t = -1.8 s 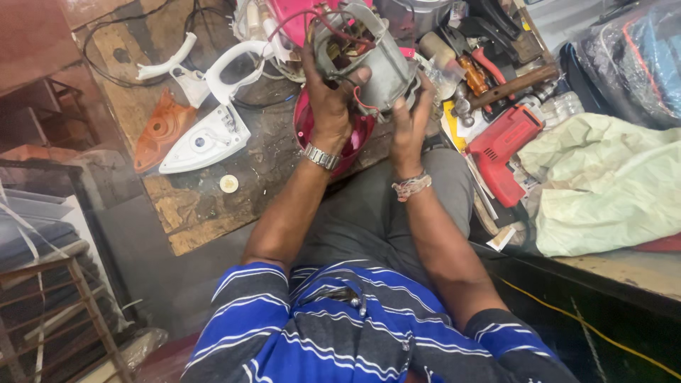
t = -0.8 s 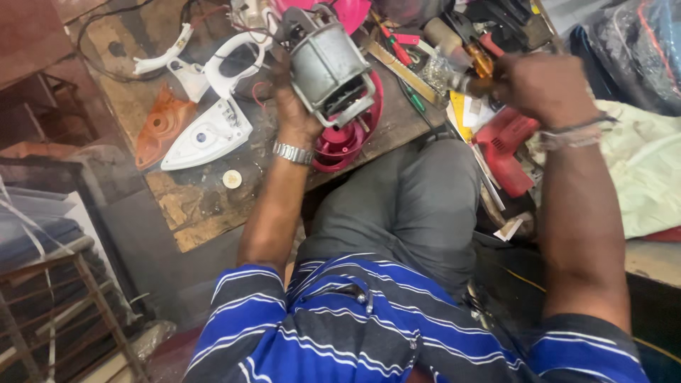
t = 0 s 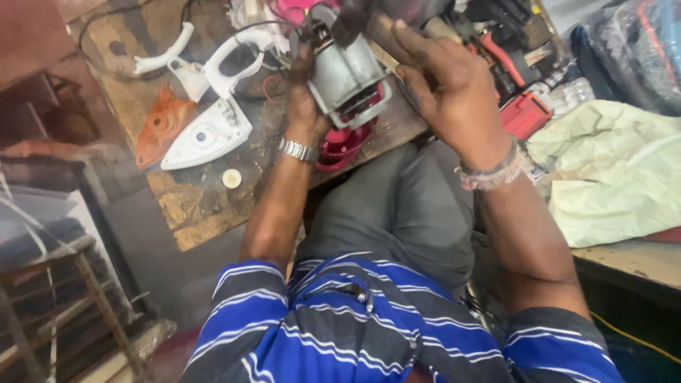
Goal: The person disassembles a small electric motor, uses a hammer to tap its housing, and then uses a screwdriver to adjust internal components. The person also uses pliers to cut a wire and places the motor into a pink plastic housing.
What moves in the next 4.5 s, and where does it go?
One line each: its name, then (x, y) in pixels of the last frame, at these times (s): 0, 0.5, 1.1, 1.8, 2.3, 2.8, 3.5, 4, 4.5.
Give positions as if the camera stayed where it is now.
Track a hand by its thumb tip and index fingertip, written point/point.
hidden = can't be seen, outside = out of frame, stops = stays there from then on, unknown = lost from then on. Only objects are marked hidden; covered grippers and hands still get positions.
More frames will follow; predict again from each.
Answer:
grey metal electric motor: (345, 72) (328, 43) (349, 52) (351, 54) (351, 54) (308, 64) (298, 47) stops
wooden-handled ball-peen hammer: (385, 34) (419, 106) (431, 106) stops
beige oil bottle with red nozzle: (441, 30) (441, 30) (441, 30) (441, 30) (441, 30) (443, 20) (472, 24) (404, 55) (403, 55)
left hand: (301, 57)/(323, 38) (285, 40)/(304, 22) (316, 56)/(306, 35) (318, 57)/(302, 29) (313, 53)/(309, 31) (274, 68)/(285, 48) (259, 53)/(269, 31) (259, 54)/(277, 33) (263, 54)/(280, 34)
right hand: (412, 66)/(411, 33) (427, 115)/(423, 104) (367, 86)/(397, 46) (389, 77)/(405, 52) (386, 75)/(408, 44) (449, 27)/(471, 9) (465, 40)/(517, 11) (394, 72)/(444, 25) (392, 74)/(440, 25)

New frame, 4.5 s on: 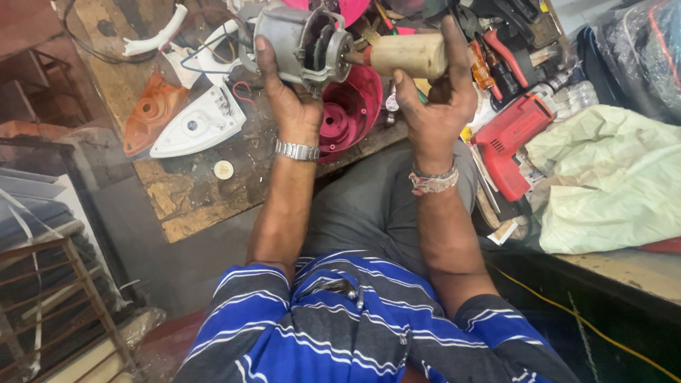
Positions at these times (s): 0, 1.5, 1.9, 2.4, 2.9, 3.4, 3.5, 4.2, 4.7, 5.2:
grey metal electric motor: (298, 44) (316, 44) (317, 42) (308, 45) (310, 47) (311, 44) (313, 45) (336, 55) stops
beige oil bottle with red nozzle: (405, 55) (384, 59) (417, 45) (475, 39) (435, 36) stops
left hand: (262, 47)/(280, 26) (306, 44)/(250, 14) (300, 45)/(244, 19) (290, 45)/(245, 23) (287, 45)/(255, 24) (277, 45)/(283, 26) (282, 49)/(289, 29) (307, 61)/(282, 32) (311, 63)/(283, 32) (315, 61)/(288, 31)
right hand: (393, 74)/(445, 26) (375, 78)/(406, 19) (403, 67)/(463, 14) (481, 42)/(501, 27) (421, 51)/(442, 32) (431, 49)/(463, 31) (388, 72)/(407, 44) (361, 85)/(386, 44) (370, 80)/(395, 37) (378, 72)/(408, 31)

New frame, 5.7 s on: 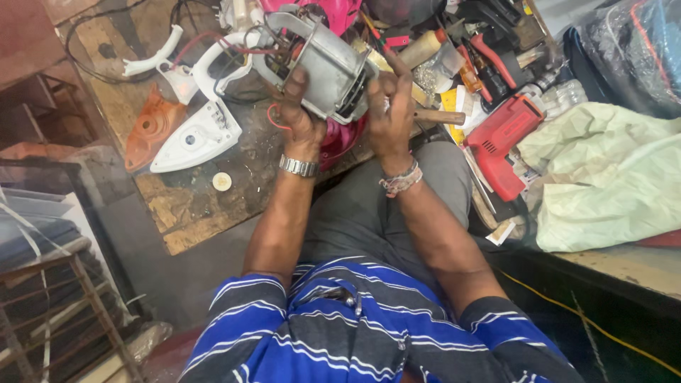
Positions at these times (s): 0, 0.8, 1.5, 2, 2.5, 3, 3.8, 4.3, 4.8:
grey metal electric motor: (326, 69) (332, 68) (326, 60) (332, 58) (310, 67) (292, 88) (256, 88) (255, 89) (263, 90)
left hand: (302, 74)/(274, 46) (309, 75)/(275, 42) (303, 71)/(276, 40) (303, 66)/(280, 38) (289, 75)/(244, 44) (307, 90)/(214, 61) (238, 86)/(178, 77) (241, 90)/(182, 82) (247, 90)/(188, 78)
right hand: (363, 86)/(392, 49) (364, 87)/(394, 47) (366, 83)/(397, 47) (365, 88)/(395, 49) (420, 65)/(471, 45) (371, 92)/(382, 75) (337, 100)/(337, 101) (334, 110)/(340, 102) (332, 126)/(335, 127)

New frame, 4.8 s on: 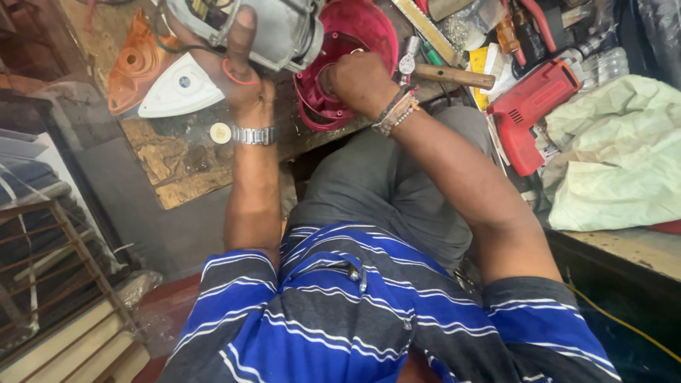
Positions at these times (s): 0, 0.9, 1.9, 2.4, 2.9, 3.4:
grey metal electric motor: (266, 29) (305, 34) (327, 42) (331, 38) (331, 43) (333, 49)
orange-handled screwdriver: (507, 32) (507, 32) (507, 32) (504, 28) (478, 32) (392, 42)
left hand: (247, 27)/(176, 7) (326, 38)/outside (356, 78)/(277, 19) (360, 73)/(284, 22) (354, 78)/(288, 25) (344, 78)/(302, 23)
right hand: (342, 79)/(345, 81) (413, 61)/(405, 39) (523, 50)/(544, 27) (501, 45)/(519, 24) unknown

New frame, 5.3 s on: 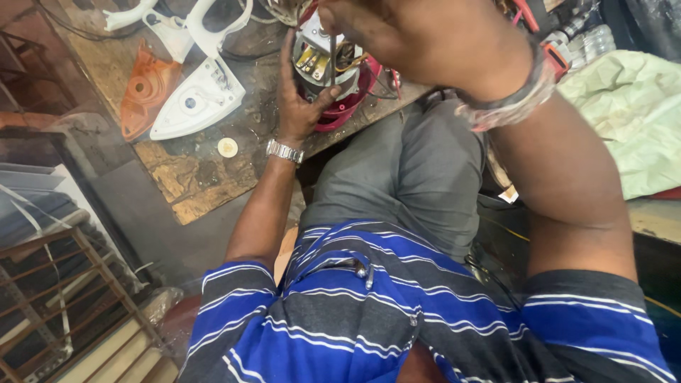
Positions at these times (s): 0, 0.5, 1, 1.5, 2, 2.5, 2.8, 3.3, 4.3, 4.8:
orange-handled screwdriver: hidden (330, 15) (316, 28) (315, 28) (312, 18) (328, 10) (325, 4) (326, 46) (337, 38) (331, 44)

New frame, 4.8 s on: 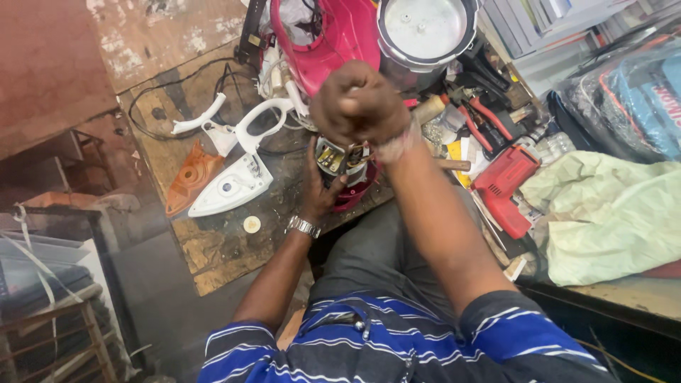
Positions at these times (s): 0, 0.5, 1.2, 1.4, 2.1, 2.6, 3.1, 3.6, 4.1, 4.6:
orange-handled screwdriver: (349, 138) (352, 112) (348, 118) (347, 120) (345, 120) (340, 131) (349, 124) (348, 127) (354, 121) (359, 107)
right hand: (335, 89)/(333, 110) (334, 79)/(327, 104) (338, 76)/(328, 84) (329, 76)/(319, 101) (336, 64)/(320, 76) (321, 74)/(316, 89) (341, 76)/(338, 91) (333, 66)/(327, 92) (337, 62)/(327, 86) (342, 73)/(331, 100)

